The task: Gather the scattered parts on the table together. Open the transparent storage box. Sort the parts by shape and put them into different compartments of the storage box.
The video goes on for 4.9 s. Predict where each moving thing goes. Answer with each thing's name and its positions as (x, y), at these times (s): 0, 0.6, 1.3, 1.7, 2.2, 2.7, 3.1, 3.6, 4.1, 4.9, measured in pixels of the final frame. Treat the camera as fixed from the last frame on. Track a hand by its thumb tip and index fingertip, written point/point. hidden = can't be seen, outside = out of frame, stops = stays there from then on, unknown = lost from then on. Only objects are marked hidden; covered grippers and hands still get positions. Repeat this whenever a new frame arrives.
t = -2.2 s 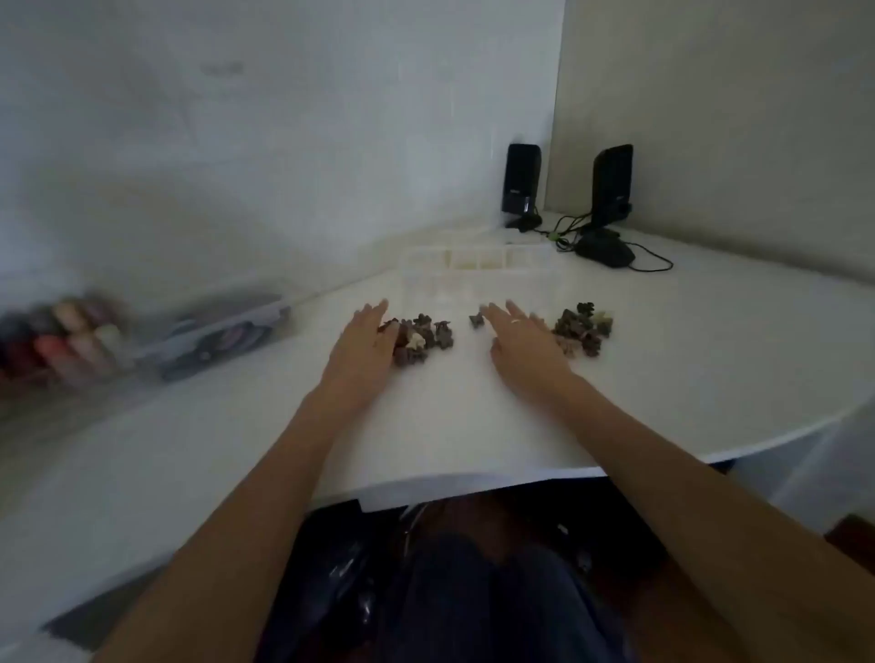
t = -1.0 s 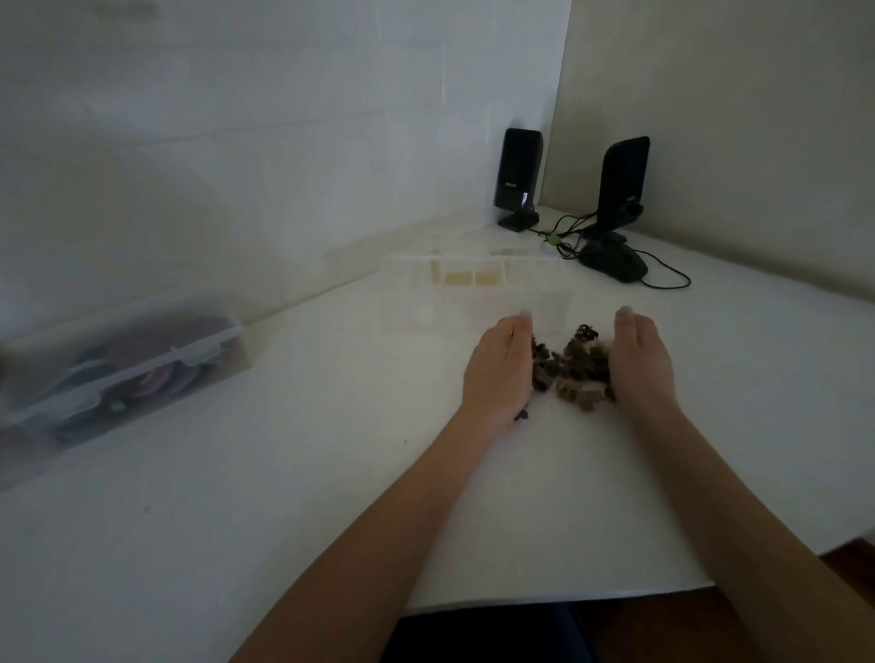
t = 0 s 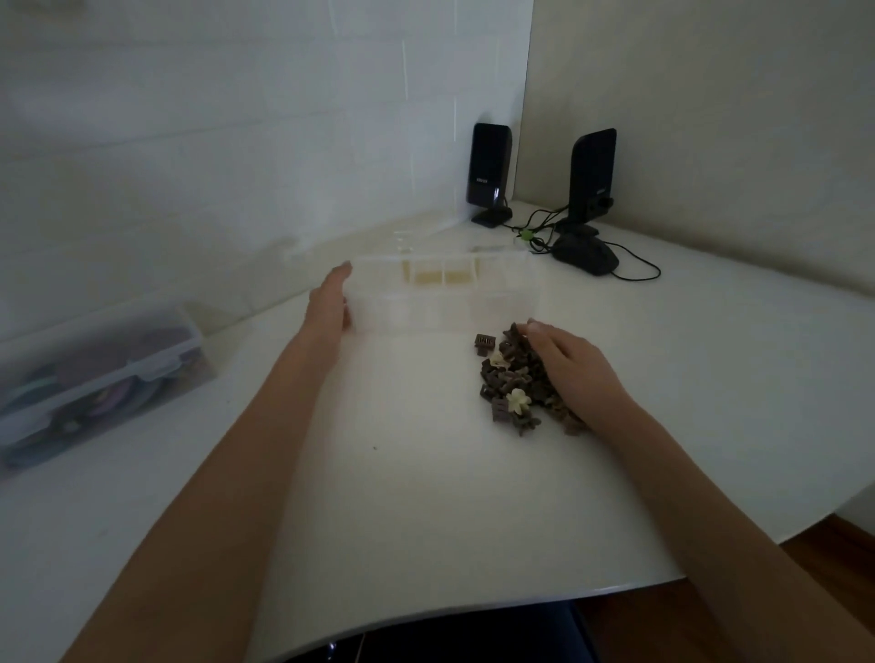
transparent storage box with yellow handle: (442, 288) (455, 289) (349, 315) (336, 306) (351, 297) (352, 296) (350, 301) (353, 291) (354, 293) (376, 287)
pile of small hair clips: (525, 380) (486, 390) stops
dark brown square hair clip: hidden hidden hidden (456, 351) (389, 316) (300, 350) (306, 379) (303, 378) (310, 376) (330, 380)
dark brown square hair clip: hidden hidden (444, 389) (444, 389) (444, 389) (444, 389) (444, 389) (444, 389) (412, 355) (333, 354)
left hand: (349, 263)/(357, 280) (369, 262)/(378, 281) (231, 318)/(237, 315) (220, 314)/(245, 317) (246, 310)/(269, 308) (252, 313)/(280, 314) (244, 309)/(275, 313) (251, 308)/(269, 308) (265, 307)/(279, 307) (287, 314)/(299, 314)
right hand: (531, 325)/(518, 338) (521, 331)/(500, 332) (481, 330)/(465, 328) (445, 339)/(454, 331) (385, 325)/(377, 308) (311, 367)/(313, 357) (382, 333)/(354, 342) (443, 356)/(429, 354) (412, 367)/(418, 349) (336, 364)/(329, 353)

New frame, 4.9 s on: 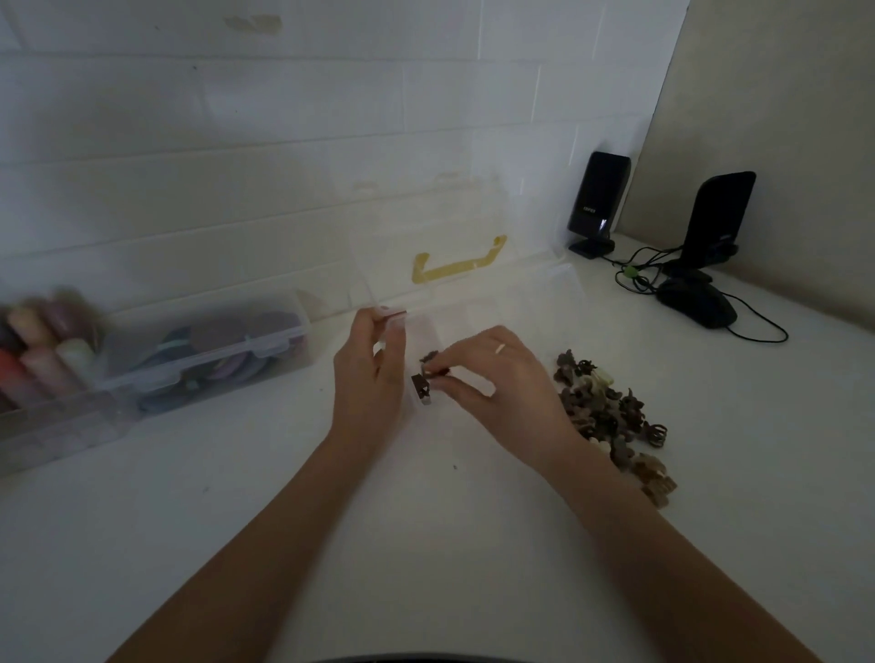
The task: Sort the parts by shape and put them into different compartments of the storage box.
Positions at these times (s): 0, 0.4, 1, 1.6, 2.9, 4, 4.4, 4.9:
transparent storage box with yellow handle: (473, 303) (469, 304) (467, 305) (461, 306) (453, 301) (473, 301) stops
dark brown square hair clip: (433, 365) (412, 373) (411, 373) (408, 371) (400, 368) hidden hidden hidden
cream square hair clip: hidden (517, 399) (512, 399) hidden (417, 377) (423, 381) (429, 385) (415, 371)
dark brown square hair clip: hidden (517, 414) (517, 414) (517, 414) (517, 414) (427, 370) (418, 371) (407, 353)
left hand: (393, 318)/(404, 319) (389, 316)/(401, 322) (387, 317)/(394, 323) (382, 315)/(391, 325) (374, 312)/(384, 318) (393, 317)/(402, 323) stops
right hand: (434, 375)/(428, 363) (517, 334)/(505, 340) (502, 418)/(487, 399) (483, 403)/(475, 395) (510, 383)/(508, 383) (432, 384)/(437, 373) (503, 374)/(442, 385) (490, 386)/(423, 358)

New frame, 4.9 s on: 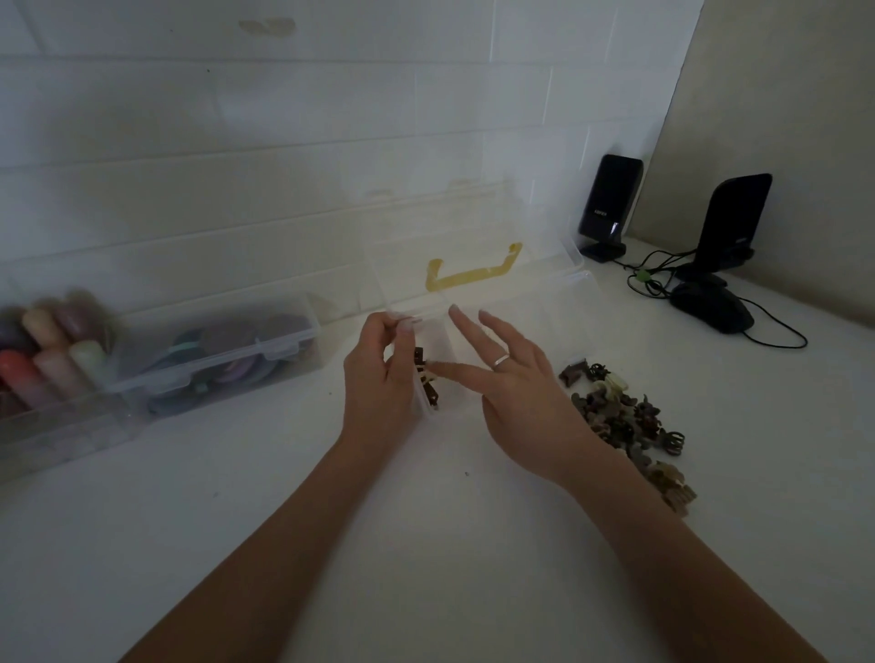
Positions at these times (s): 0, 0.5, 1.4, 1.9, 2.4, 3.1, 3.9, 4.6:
transparent storage box with yellow handle: (485, 303) (487, 301) (479, 309) (487, 310) (468, 310) (445, 309) (457, 309) (459, 316)
pile of small hair clips: (623, 427) (623, 427) (623, 427) (623, 427) (612, 433) (557, 457) (515, 455) (515, 455)
cream square hair clip: (427, 376) (431, 381) (426, 381) (430, 386) (419, 381) (401, 380) stops
dark brown square hair clip: (418, 357) (422, 359) (416, 362) (422, 363) (407, 363) (385, 363) (390, 361) (392, 364)
brown flower hair clip: hidden hidden (550, 397) (469, 384) (458, 380) (437, 380) stops
cream flower hair clip: (613, 459) (613, 459) (613, 459) (612, 457) (612, 456) (591, 479) (549, 463) (542, 441)
gray-brown flower hair clip: hidden hidden hidden hidden hidden (495, 410) (468, 412) (468, 412)
left hand: (403, 323)/(412, 330) (402, 323)/(413, 328) (398, 321)/(407, 331) (401, 323)/(412, 333) (386, 323)/(399, 331) (368, 320)/(376, 332) (376, 318)/(385, 328) (379, 325)/(383, 335)
right hand: (503, 391)/(434, 363) (514, 376)/(449, 346) (541, 389)/(537, 390) (495, 341)/(484, 338) (601, 348)/(578, 350) (633, 395)/(590, 393) (574, 471)/(545, 426) (537, 447)/(544, 433)

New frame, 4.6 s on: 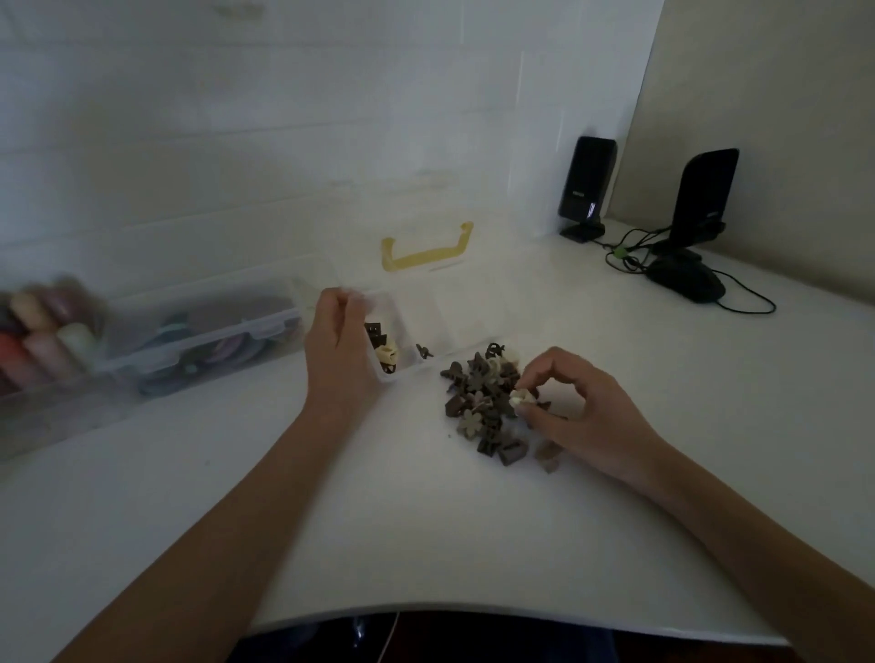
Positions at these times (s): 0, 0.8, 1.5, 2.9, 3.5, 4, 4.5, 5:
transparent storage box with yellow handle: (439, 287) (453, 279) (453, 285) (452, 288) (463, 287) (449, 283) stops
cream square hair clip: (387, 354) (393, 352) (393, 354) (396, 356) (404, 359) (393, 353) stops
dark brown square hair clip: (376, 334) (383, 329) (384, 332) (386, 336) (395, 337) (383, 333) stops
cream flower hair clip: (521, 401) (430, 350) (430, 352) (431, 352) (442, 357) (427, 350) stops
gray-brown flower hair clip: hidden (477, 373) (473, 378) (447, 339) (434, 340) (423, 337) stops
right hand: (517, 407)/(522, 391) (453, 329)/(446, 314) (464, 369)/(444, 352) (452, 347)/(458, 329) (460, 344)/(442, 321) (439, 398)/(430, 375) (440, 415)/(447, 385) (426, 423)/(437, 396)

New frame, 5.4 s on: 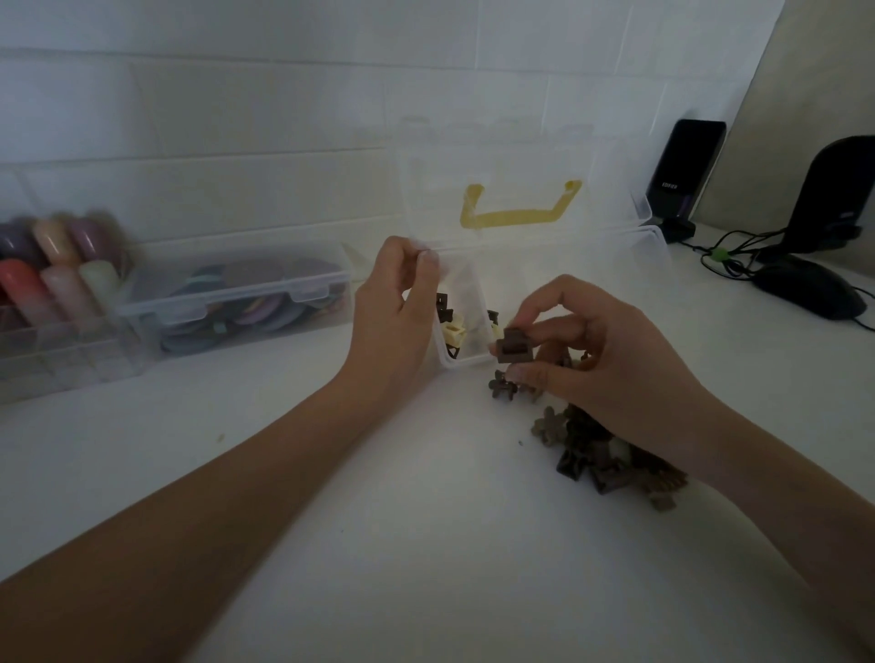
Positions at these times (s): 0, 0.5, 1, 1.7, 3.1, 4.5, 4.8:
transparent storage box with yellow handle: (530, 253) (549, 249) (534, 250) (514, 260) (559, 252) (528, 259) (550, 254)
brown square hair clip: (514, 346) (504, 326) (448, 344) (444, 339) (457, 354) (448, 339) (462, 351)
beige flower hair clip: (530, 388) (530, 388) (530, 388) (524, 351) (546, 300) (504, 328) (517, 340)
gray-brown flower hair clip: (502, 387) (502, 387) (502, 387) (502, 387) (502, 387) (502, 373) (529, 313)
left hand: (428, 252)/(433, 268) (439, 254)/(447, 263) (420, 252)/(433, 264) (408, 251)/(423, 267) (434, 253)/(447, 265) (419, 251)/(433, 271) (438, 255)/(447, 270)
right hand: (501, 374)/(519, 334) (509, 336)/(493, 305) (537, 323)/(533, 320) (524, 367)/(524, 345) (555, 315)/(565, 313) (497, 383)/(521, 366) (526, 332)/(546, 317)

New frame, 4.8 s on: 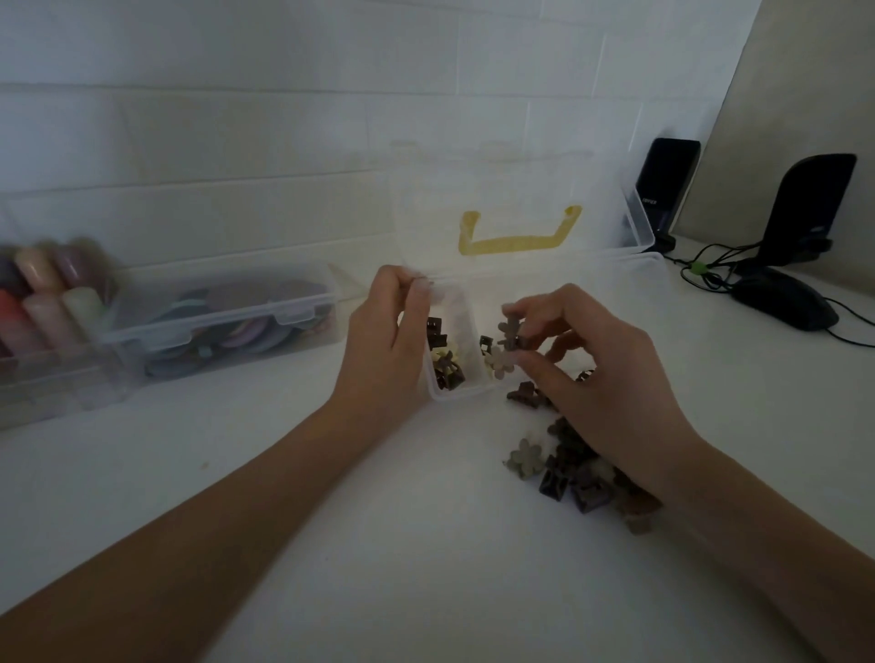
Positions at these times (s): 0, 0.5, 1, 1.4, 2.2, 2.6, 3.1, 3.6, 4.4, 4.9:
transparent storage box with yellow handle: (529, 276) (529, 278) (524, 279) (505, 284) (512, 283) (532, 268) (532, 269) stops
dark brown square hair clip: (435, 331) (437, 332) (434, 332) (424, 336) (424, 333) (416, 325) stops
brown square hair clip: (447, 370) (450, 371) (447, 367) (439, 357) (437, 362) (420, 365) stops
beige flower hair clip: (499, 361) (503, 360) (499, 357) (491, 346) (484, 355) stops
gray-brown flower hair clip: (511, 332) (492, 328) (486, 329) (474, 329) (477, 343) (464, 339) stops
small dark brown hair clip: (524, 395) (524, 395) (524, 395) (524, 395) (500, 362) (555, 313) (522, 336) (529, 341) (513, 368) (514, 366)
left hand: (420, 278)/(429, 292) (422, 279)/(431, 291) (417, 276)/(430, 298) (399, 272)/(414, 298) (403, 273)/(419, 297) (399, 272)/(416, 274) (396, 273)/(415, 275) stops
right hand: (507, 353)/(524, 340) (509, 352)/(484, 315) (545, 347)/(514, 361) (536, 361)/(515, 349) (501, 373)/(505, 362) (559, 322)/(555, 307) (533, 344)/(521, 325) (535, 330)/(539, 343) (556, 303)/(551, 351) (511, 375)/(520, 401)

